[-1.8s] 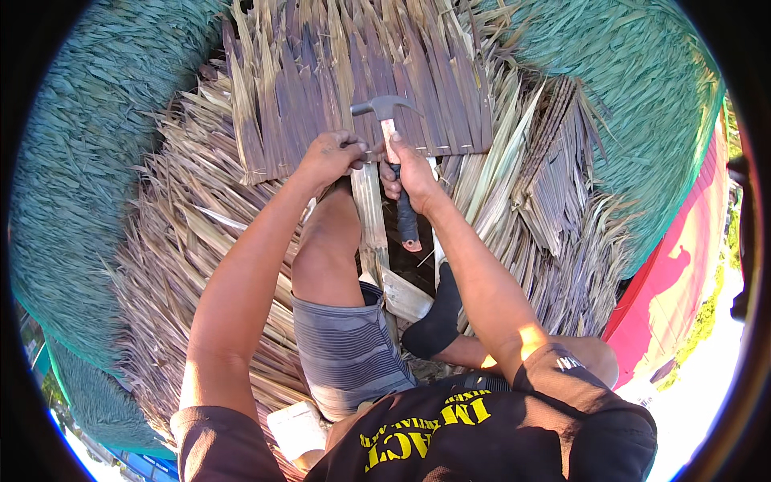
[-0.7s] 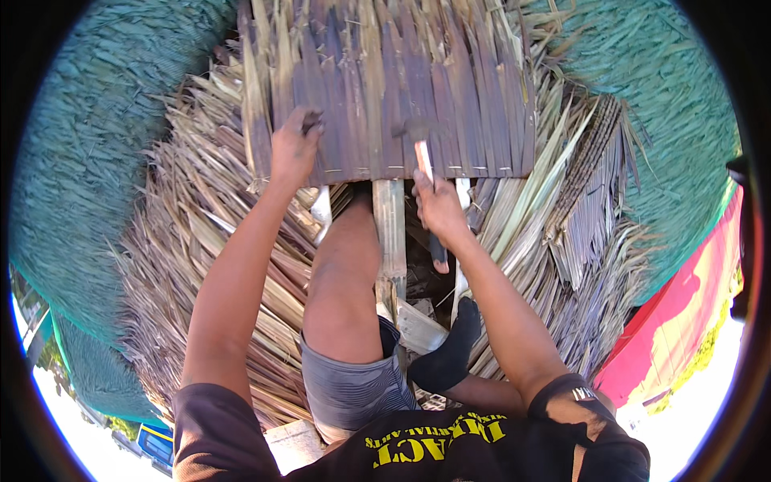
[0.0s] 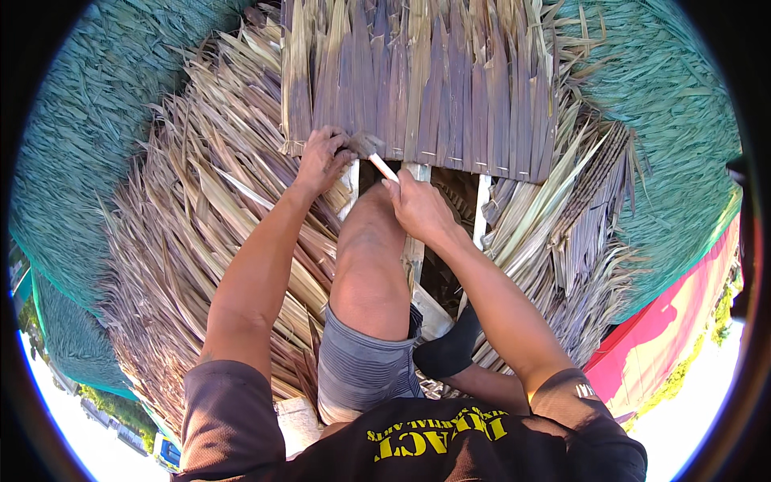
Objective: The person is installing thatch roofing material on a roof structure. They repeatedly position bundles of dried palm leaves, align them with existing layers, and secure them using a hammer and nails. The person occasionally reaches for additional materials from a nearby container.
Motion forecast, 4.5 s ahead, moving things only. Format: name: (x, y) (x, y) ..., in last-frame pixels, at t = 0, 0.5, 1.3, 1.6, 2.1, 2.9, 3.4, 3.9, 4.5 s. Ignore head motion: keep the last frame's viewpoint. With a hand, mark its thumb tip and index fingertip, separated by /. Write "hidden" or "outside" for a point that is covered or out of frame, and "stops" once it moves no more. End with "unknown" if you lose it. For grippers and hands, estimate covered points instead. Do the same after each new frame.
claw hammer with black grip: (388, 172) (396, 158) (489, 182) (558, 240) (546, 240) (576, 224) (692, 309) hidden (525, 222)
purple-brown palm thatch panel: hidden hidden hidden hidden (619, 248) (621, 244) (660, 335) hidden (469, 75)
left hand: (350, 156)/(349, 144) (346, 157)/(350, 148) (384, 129)/(390, 121) (544, 251)/(555, 238) (560, 253)/(563, 250) (524, 216)/(529, 205) (636, 286)/(644, 274) (661, 243)/(661, 214) (336, 130)/(333, 126)
right hand: (390, 182)/(405, 185) (394, 176)/(406, 176) (497, 158)/(480, 180) (574, 217)/(569, 240) (561, 231)/(562, 222) (593, 225)/(585, 215) (704, 303)/(695, 300) unknown

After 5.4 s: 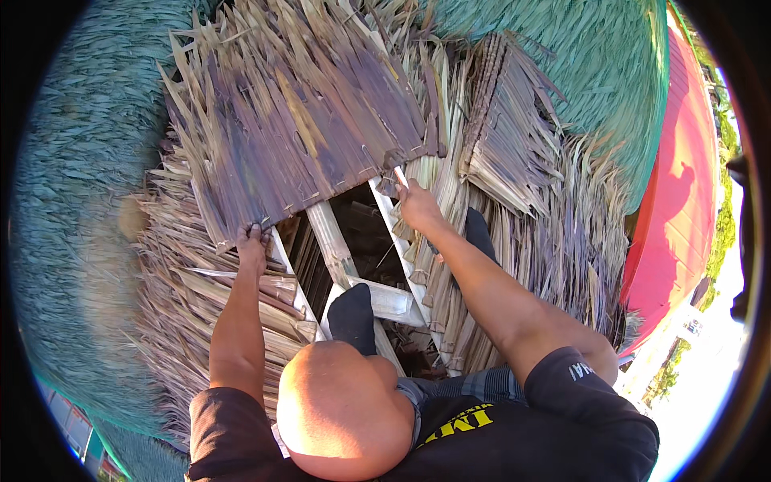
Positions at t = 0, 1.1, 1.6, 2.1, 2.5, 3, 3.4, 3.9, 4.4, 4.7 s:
claw hammer with black grip: (406, 187) (403, 182) (395, 187) (396, 185) (428, 168) (398, 194) (378, 174) (344, 190) (312, 222) (287, 225)
purple-brown palm thatch panel: (301, 127) (300, 138) (303, 137) (300, 141) (297, 144) (300, 128) (300, 128) (300, 128) (297, 135) (295, 135)
left hand: (256, 224)/(254, 222) (366, 178)/(359, 175) (364, 182)/(358, 182) (337, 180)/(332, 181) (340, 185)/(333, 186) (309, 199)/(300, 199) (344, 188)/(338, 175) (321, 209)/(311, 197) (264, 226)/(260, 220) (269, 226)/(265, 222)
right hand: (400, 187)/(409, 191) (401, 190)/(409, 194) (394, 192)/(403, 197) (394, 186)/(404, 194) (408, 184)/(412, 174) (386, 184)/(391, 194) (373, 143)/(368, 163) (336, 165)/(334, 185) (306, 226)/(315, 238) (289, 238)/(301, 231)

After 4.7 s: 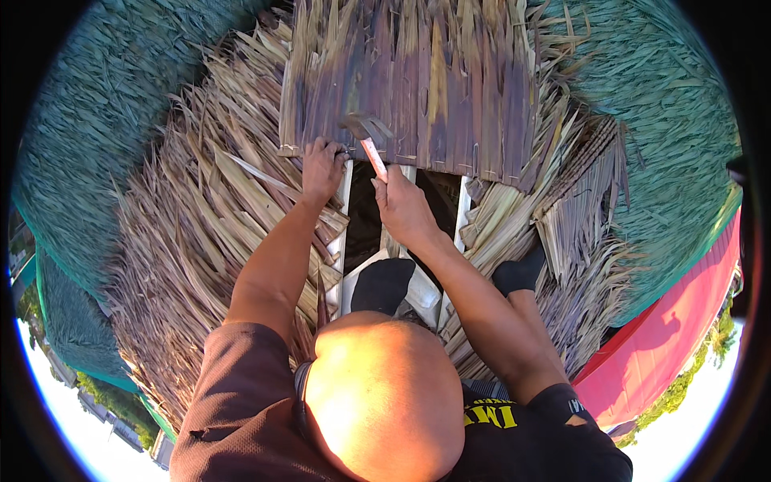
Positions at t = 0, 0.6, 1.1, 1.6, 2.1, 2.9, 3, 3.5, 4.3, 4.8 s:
claw hammer with black grip: (379, 169) (384, 160) (379, 168) (514, 207) (525, 226) (559, 228) (562, 233) (561, 205) (534, 189) (549, 145)
purple-brown palm thatch panel: (410, 87) (413, 85) (414, 90) (481, 82) stops
dark-stained palm thatch panel: hidden hidden hidden (594, 209) (594, 209) (607, 221) (607, 224) (560, 124) (481, 112) (488, 53)
left hand: (343, 155)/(340, 148) (336, 157)/(338, 148) (321, 158)/(328, 139) (487, 203)/(502, 194) (540, 210)/(552, 212) (544, 193)/(541, 184) (563, 185)/(557, 180) (508, 89)/(520, 79) (384, 167)/(388, 159) (392, 83)/(382, 78)
right hand: (375, 182)/(389, 183) (379, 180)/(392, 179) (369, 174)/(378, 173) (523, 186)/(518, 200) (533, 211)/(525, 212) (575, 213)/(566, 220) (569, 213)/(560, 223) (548, 193)/(542, 190) (532, 169)/(528, 175) (542, 127)/(538, 128)

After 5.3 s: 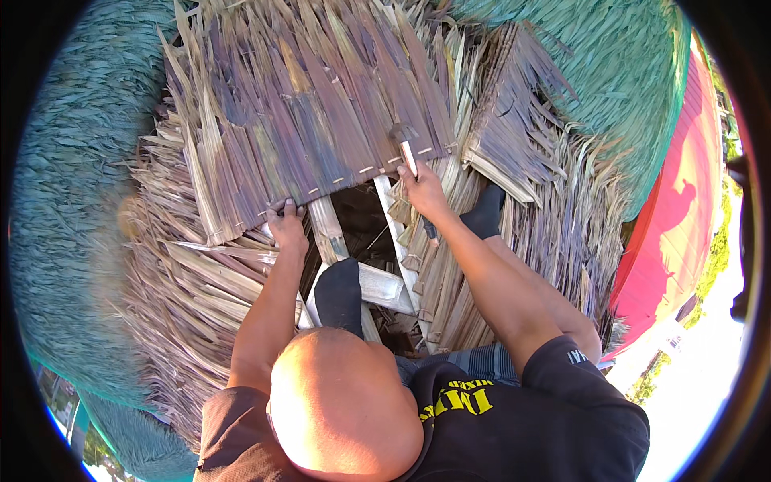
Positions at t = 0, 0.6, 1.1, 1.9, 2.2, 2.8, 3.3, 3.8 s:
claw hammer with black grip: (413, 172) (414, 186) (410, 194) (418, 175) (404, 202) (395, 181) (358, 175) (344, 203)
left hand: (289, 201)/(283, 201) (357, 198)/(354, 194) (373, 175)/(369, 168) (341, 173)/(337, 173) (341, 174)/(338, 174) (348, 185)/(349, 190) (344, 190)/(335, 182) (259, 216)/(256, 207)
right hand: (400, 170)/(403, 169) (409, 184)/(414, 191) (406, 201)/(413, 206) (417, 184)/(421, 191) (402, 198)/(402, 186) (392, 162)/(386, 182) (356, 151)/(348, 172) (333, 191)/(332, 206)

